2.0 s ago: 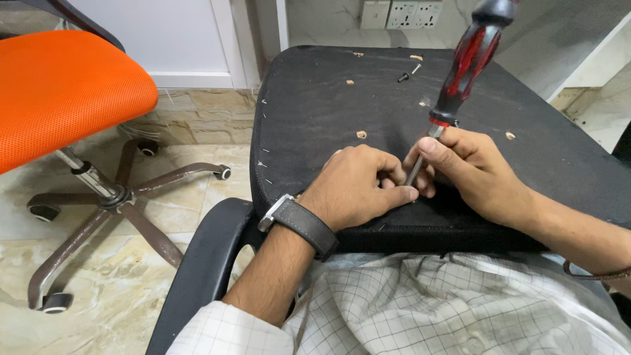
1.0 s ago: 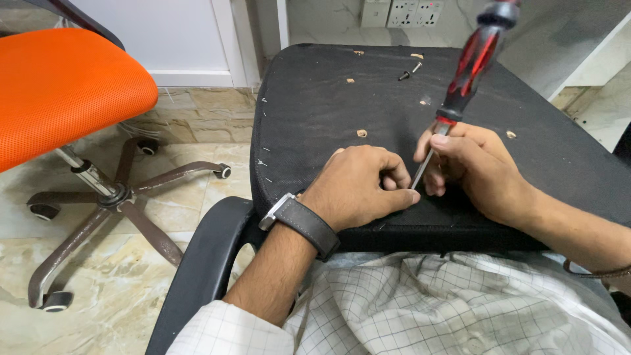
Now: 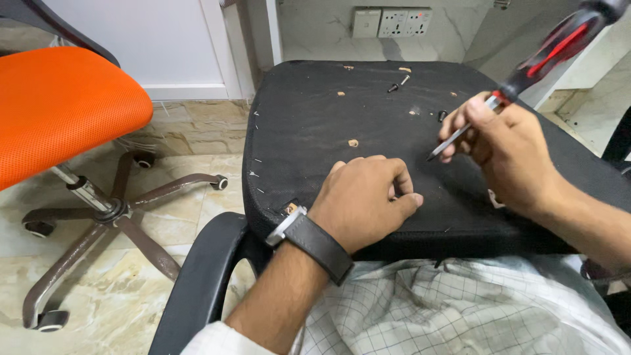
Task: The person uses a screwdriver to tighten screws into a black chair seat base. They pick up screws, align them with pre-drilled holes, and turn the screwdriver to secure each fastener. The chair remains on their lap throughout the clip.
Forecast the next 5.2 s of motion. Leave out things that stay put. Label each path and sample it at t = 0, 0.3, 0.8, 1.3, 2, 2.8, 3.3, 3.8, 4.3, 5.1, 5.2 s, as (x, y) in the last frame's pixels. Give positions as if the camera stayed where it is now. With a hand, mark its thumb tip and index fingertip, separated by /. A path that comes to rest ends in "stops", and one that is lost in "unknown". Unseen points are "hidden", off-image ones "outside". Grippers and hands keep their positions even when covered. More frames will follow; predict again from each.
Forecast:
red and black screwdriver: (516, 85) (596, 84) (608, 146) (548, 148) (520, 116) (569, 124) (539, 130) (563, 85) (537, 95) (545, 107) (546, 108)
black chair seat base: (409, 144) (409, 144) (427, 145) (423, 144) (423, 139) (417, 141) (406, 152) (413, 154) stops
black screw: hidden (465, 142) (465, 142) (465, 142) (465, 142) (465, 142) (444, 142) (423, 142) (404, 142) (452, 195) (455, 199)
left hand: (419, 201)/(401, 199) (464, 216)/(435, 188) (463, 187)/(440, 163) (483, 192)/(449, 152) (374, 169)/(359, 157) (283, 133)/(239, 139) (427, 145)/(393, 132) (424, 148)/(414, 148) (413, 152)/(410, 148) (458, 218)/(445, 203) (457, 221)/(446, 206)
right hand: (477, 101)/(457, 127) (561, 84)/(538, 112) (580, 116)/(566, 138) (564, 123)/(546, 124) (523, 141)/(537, 125) (548, 144)/(565, 135) (528, 152)/(560, 139) (542, 94)/(543, 104) (538, 92)/(513, 119) (526, 105)/(524, 115) (530, 106)/(522, 116)

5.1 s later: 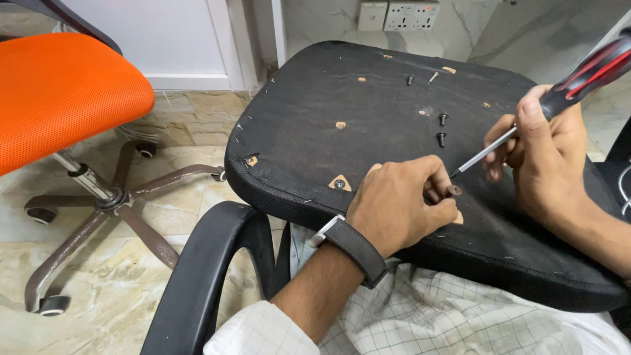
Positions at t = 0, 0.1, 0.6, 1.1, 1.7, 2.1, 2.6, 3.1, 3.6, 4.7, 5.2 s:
red and black screwdriver: (552, 104) (553, 104) (574, 116) (556, 123) (566, 111) (563, 115) (545, 110) (544, 112) (553, 126) (558, 121) (551, 118)
black screw: (453, 191) (456, 196) (457, 198) (450, 199) (462, 201) (463, 206) (464, 201) (465, 197) (453, 204) (454, 209) (459, 204)
left hand: (458, 215)/(445, 200) (457, 218)/(446, 203) (452, 216)/(440, 209) (451, 217)/(438, 210) (463, 219)/(453, 211) (464, 222)/(452, 213) (475, 207)/(456, 209) (468, 210)/(454, 212) (467, 221)/(454, 211) (409, 206)/(388, 209) (469, 221)/(452, 211)
right hand: (533, 101)/(530, 111) (536, 102)/(527, 112) (563, 107)/(554, 111) (535, 125)/(533, 120) (544, 114)/(541, 110) (538, 120)/(538, 114) (527, 127)/(510, 110) (512, 149)/(484, 150) (500, 165)/(485, 172) (503, 161)/(489, 172) (497, 162)/(491, 163)

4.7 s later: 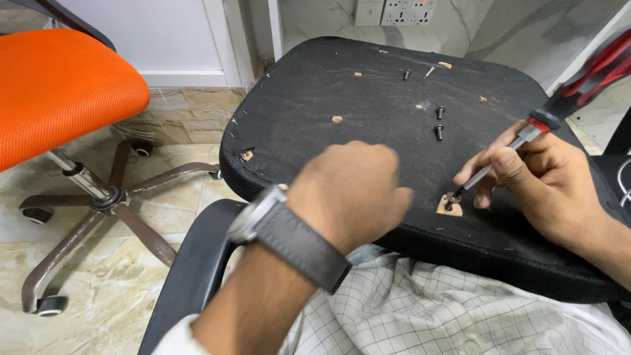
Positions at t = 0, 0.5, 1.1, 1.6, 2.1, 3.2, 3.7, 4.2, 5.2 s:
red and black screwdriver: (554, 111) (547, 109) (537, 105) (537, 104) (537, 105) (546, 112) (532, 106) (527, 100) (539, 110)
left hand: (405, 198)/(384, 201) (466, 213)/(449, 203) (458, 215)/(441, 202) (456, 210)/(439, 200) (451, 214)/(440, 201) (459, 210)/(442, 198) (460, 212)/(442, 199) (458, 210)/(440, 204) (456, 210)/(440, 197)
right hand: (500, 152)/(485, 164) (494, 154)/(488, 155) (490, 159)/(472, 167) (489, 155)/(470, 162) (489, 155)/(469, 163) (485, 161)/(477, 170) (485, 162)/(468, 165) (494, 151)/(464, 159) (482, 158)/(471, 157)

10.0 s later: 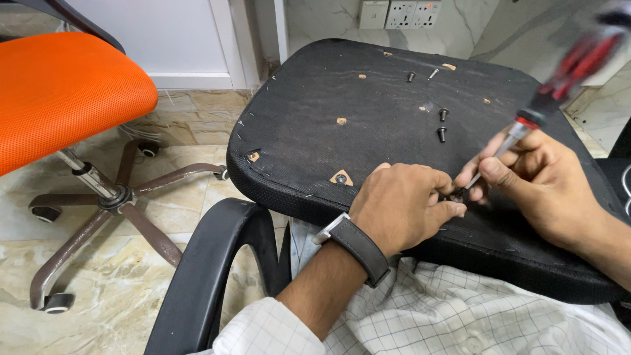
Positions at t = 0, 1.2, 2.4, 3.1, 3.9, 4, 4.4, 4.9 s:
right hand: (488, 160)/(481, 155) (482, 160)/(476, 165) (487, 162)/(477, 166) (491, 157)/(478, 160) (502, 150)/(475, 155) (500, 147)/(472, 153) (505, 151)/(469, 151) (484, 162)/(469, 164)

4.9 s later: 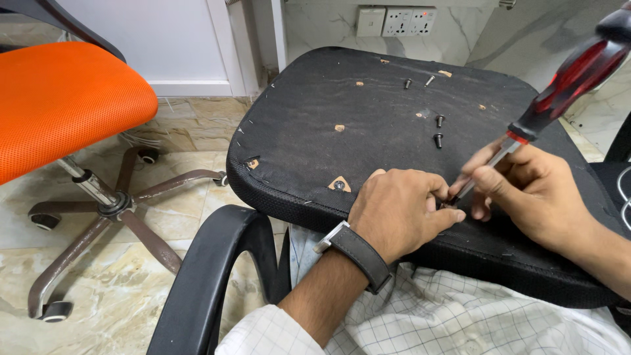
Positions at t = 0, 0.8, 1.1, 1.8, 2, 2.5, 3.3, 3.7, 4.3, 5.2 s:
red and black screwdriver: (533, 120) (537, 122) (520, 113) (536, 121) (540, 123) (542, 123) (527, 121) (524, 118) (526, 120) (515, 114)
right hand: (480, 169)/(465, 171) (496, 159)/(465, 164) (481, 166)/(465, 170) (484, 166)/(470, 173) (483, 164)/(478, 174) (512, 154)/(474, 175) (491, 163)/(470, 175) (507, 155)/(467, 169) (484, 168)/(477, 163) (491, 163)/(470, 160)

